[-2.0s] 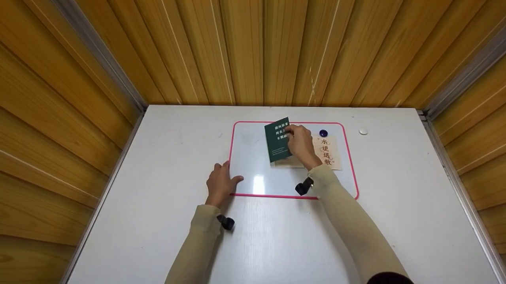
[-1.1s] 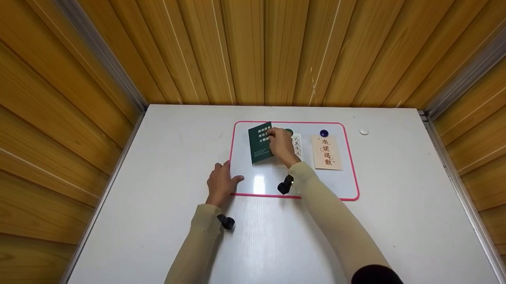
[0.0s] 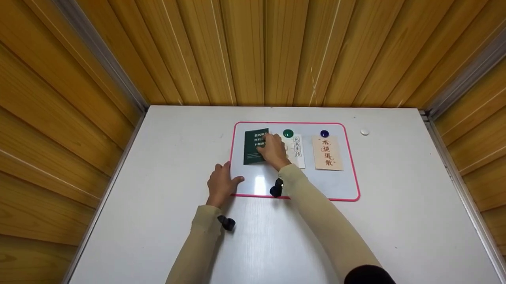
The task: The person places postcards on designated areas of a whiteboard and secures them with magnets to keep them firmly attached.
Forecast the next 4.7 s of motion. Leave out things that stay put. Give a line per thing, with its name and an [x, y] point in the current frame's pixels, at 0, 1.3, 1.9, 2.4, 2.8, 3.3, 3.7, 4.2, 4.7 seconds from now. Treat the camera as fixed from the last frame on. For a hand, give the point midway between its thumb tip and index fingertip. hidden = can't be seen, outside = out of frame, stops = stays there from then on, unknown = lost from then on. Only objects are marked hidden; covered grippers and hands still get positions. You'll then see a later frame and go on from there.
right hand: [264, 145] [264, 150] [265, 148] [265, 142] [268, 140] [277, 134] [287, 130] [302, 125] [318, 119]

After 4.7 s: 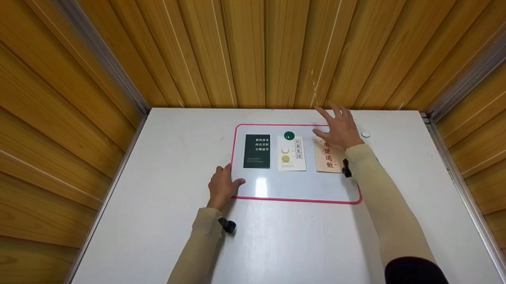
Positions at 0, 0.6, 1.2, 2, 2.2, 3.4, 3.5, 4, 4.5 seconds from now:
right hand: [319, 121] [339, 122] [355, 127] [362, 135] [364, 137] [370, 139] stops

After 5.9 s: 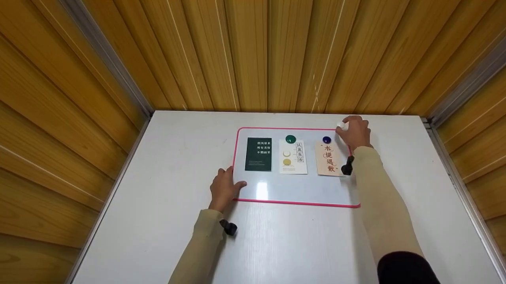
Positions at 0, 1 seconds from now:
white round magnet: [344, 125] [317, 119]
right hand: [344, 129] [317, 121]

